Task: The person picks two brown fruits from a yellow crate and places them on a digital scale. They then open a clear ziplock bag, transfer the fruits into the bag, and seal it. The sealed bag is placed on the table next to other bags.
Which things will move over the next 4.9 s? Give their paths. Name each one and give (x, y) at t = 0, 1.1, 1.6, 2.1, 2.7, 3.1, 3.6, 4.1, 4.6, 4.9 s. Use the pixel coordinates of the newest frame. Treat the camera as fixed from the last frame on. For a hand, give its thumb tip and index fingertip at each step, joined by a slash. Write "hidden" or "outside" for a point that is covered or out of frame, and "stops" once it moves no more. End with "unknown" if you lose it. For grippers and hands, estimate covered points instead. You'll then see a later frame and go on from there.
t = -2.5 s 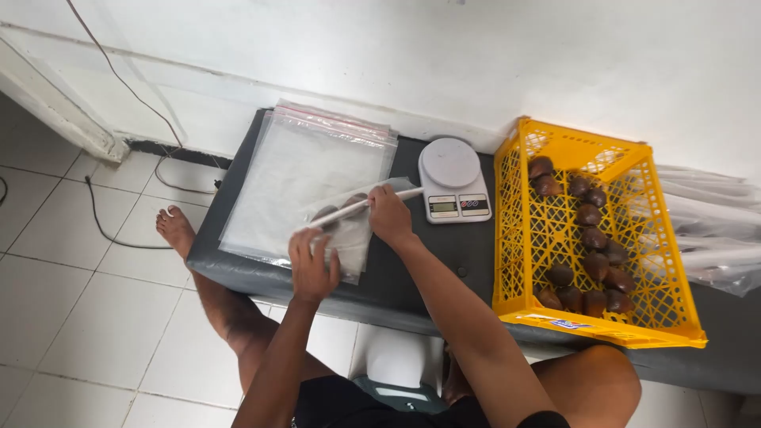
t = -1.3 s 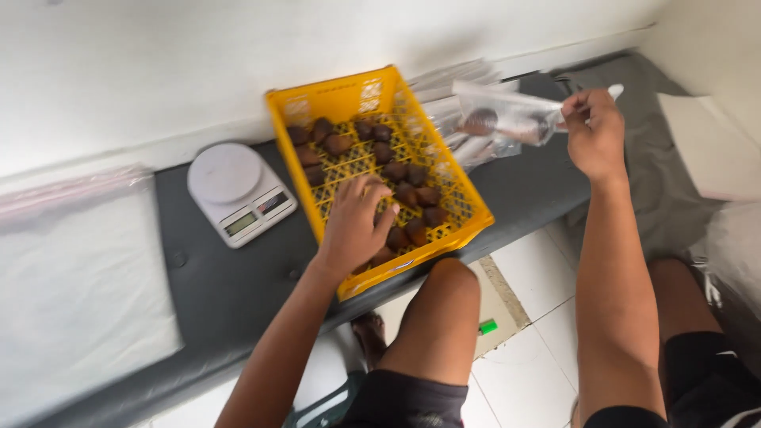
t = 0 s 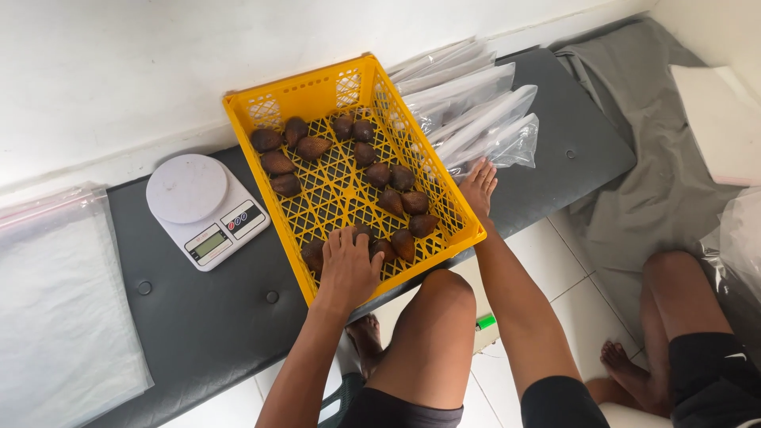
reddish-brown fruit: hidden hidden hidden (284, 200) (192, 198) (179, 196) (166, 196) (162, 187) stops
dark brown fruit: (360, 234) (360, 234) (360, 234) (360, 234) (360, 234) (360, 234) (360, 234) (360, 234) (359, 239) (341, 229)
left hand: (381, 254)/(366, 243) (284, 229)/(282, 204) (279, 229)/(282, 201) (285, 211)/(270, 195) (185, 208)/(180, 208) (176, 211)/(165, 211) (195, 218)/(176, 206) (208, 244)/(180, 221) (195, 283)/(177, 272) (182, 285)/(175, 279)
right hand: (457, 184)/(482, 160) (298, 223)/(295, 219) (309, 254)/(299, 246) (289, 192)/(289, 192) (276, 191)/(268, 197) (278, 189)/(277, 198) (281, 181)/(286, 197) (293, 202)/(305, 202) (346, 253)/(346, 230) (330, 231)/(336, 220)

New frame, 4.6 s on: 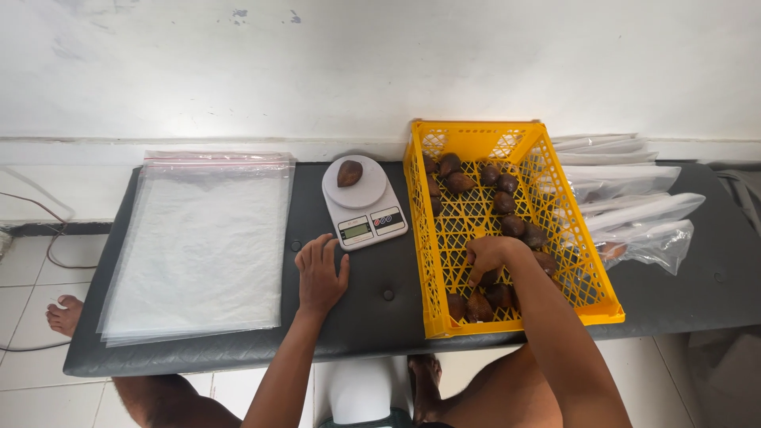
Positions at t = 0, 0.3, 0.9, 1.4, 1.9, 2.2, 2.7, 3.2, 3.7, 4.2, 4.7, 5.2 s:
dark brown fruit: (489, 275) (481, 259) (473, 214) (469, 216) (470, 214) (473, 204) (460, 193) (379, 165) (368, 184) (370, 188) (367, 181) (363, 179)
left hand: (346, 257)/(337, 242) (336, 254)/(333, 247) (329, 254)/(331, 248) stops
right hand: (470, 283)/(473, 263) (469, 257)/(472, 250) (459, 216)/(466, 211) (455, 219)/(462, 212) (455, 216)/(462, 209) (461, 207)/(473, 192) (455, 199)/(468, 181) (374, 169)/(383, 155) (377, 192)/(365, 183) (376, 192)/(366, 183) (371, 192)/(372, 171) (376, 182)/(377, 176)

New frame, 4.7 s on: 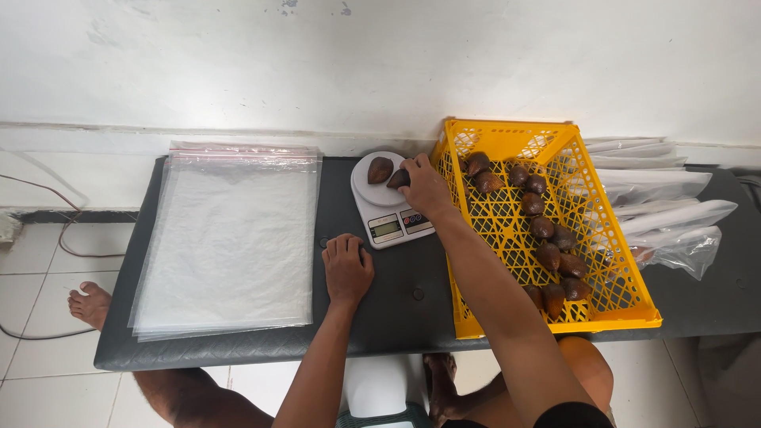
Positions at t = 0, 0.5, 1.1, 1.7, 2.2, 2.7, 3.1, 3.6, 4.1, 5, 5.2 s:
empty clear ziplock bag: (228, 238) (228, 238) (228, 238) (228, 238) (228, 238) (231, 235) (243, 274) (182, 265) (284, 242) (270, 254) (271, 253)
left hand: (360, 250)/(361, 247) (360, 250)/(361, 247) (360, 249)/(361, 247) (351, 255)/(354, 248) (315, 297)/(288, 292) (274, 291)/(280, 286) (209, 258)/(224, 245) (200, 134)/(223, 117) (307, 154)/(278, 98) (357, 294)/(349, 283) (343, 284)/(345, 284)
right hand: (401, 189)/(403, 168) (406, 179)/(409, 173) (423, 160)/(417, 166) (407, 179)/(405, 175) (404, 181)/(402, 178) (404, 186)/(401, 181) (355, 247)/(339, 204) (366, 273)/(368, 282) (376, 278)/(392, 277) (371, 258)/(380, 268) (372, 259)/(380, 267)

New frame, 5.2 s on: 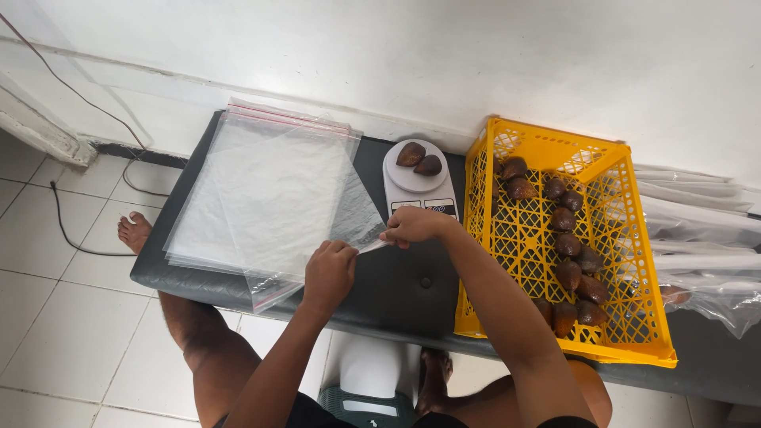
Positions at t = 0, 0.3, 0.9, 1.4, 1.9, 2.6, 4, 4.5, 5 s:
empty clear ziplock bag: (294, 212) (292, 210) (295, 209) (308, 200) (304, 199) (318, 193) (319, 192) (336, 192) (324, 190)
left hand: (353, 255)/(355, 256) (352, 245)/(349, 245) (350, 239)/(353, 237) (251, 264)/(244, 258) (254, 264)/(244, 260) (271, 248)/(269, 245) (254, 239)/(240, 235) (260, 234)/(250, 220) (249, 229)/(244, 225)
right hand: (385, 237)/(391, 246) (369, 244)/(380, 224) (383, 234)/(379, 230) (392, 226)/(392, 220) (392, 223)/(394, 217) (393, 198)/(388, 191) (416, 177)/(411, 163) (420, 180)/(406, 157) (405, 178)/(401, 170)

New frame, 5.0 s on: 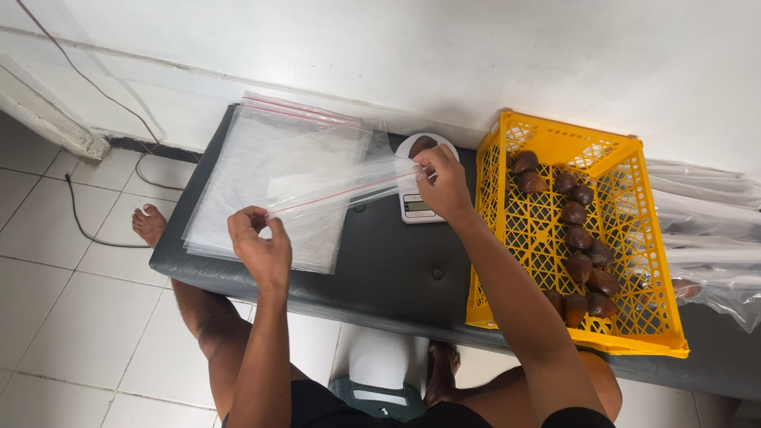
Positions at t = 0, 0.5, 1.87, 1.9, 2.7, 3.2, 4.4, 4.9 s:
left hand: (269, 219)/(264, 214) (268, 212)/(257, 214) (279, 218)/(280, 219) (279, 218)/(280, 219) (274, 211)/(268, 205) (280, 209)/(271, 210) (277, 215)/(272, 210) (280, 219)/(278, 215)
right hand: (420, 171)/(417, 162) (419, 168)/(422, 166) (435, 169)/(438, 161) (436, 169)/(438, 161) (429, 168)/(424, 162) (426, 166)/(426, 158) (429, 169)/(431, 159) (425, 168)/(424, 158)

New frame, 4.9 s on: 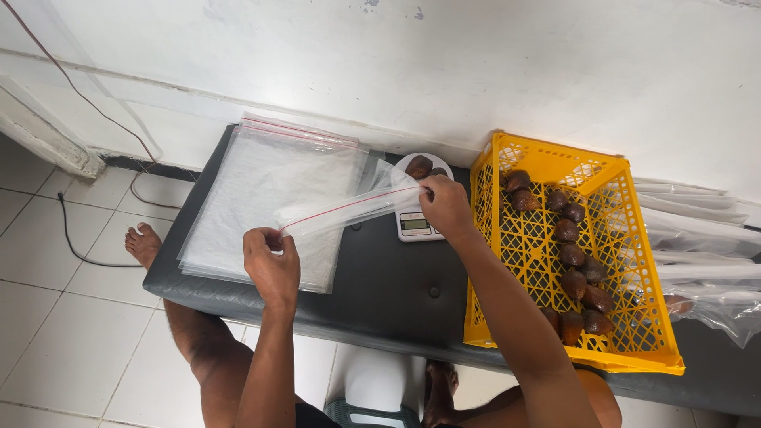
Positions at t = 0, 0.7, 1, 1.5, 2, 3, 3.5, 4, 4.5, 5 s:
empty clear ziplock bag: (345, 201) (348, 205) (351, 201) (351, 199) (349, 209) (354, 208) (351, 203) (345, 196) (347, 199) (344, 185)
left hand: (278, 239)/(276, 236) (285, 233)/(285, 229) (292, 236)/(289, 232) (318, 241)/(311, 247) (308, 261)/(300, 264) (271, 254)/(278, 243) (291, 233)/(284, 231) (261, 223)/(258, 220) (265, 215)/(268, 227) (272, 215)/(266, 209)
right hand: (421, 188)/(420, 178) (422, 185)/(415, 174) (426, 185)/(421, 177) (431, 184)/(427, 174) (431, 197)/(425, 185) (446, 182)/(439, 171) (424, 200)/(419, 171) (429, 183)/(427, 180) (428, 188)/(429, 185) (427, 178)/(424, 168)

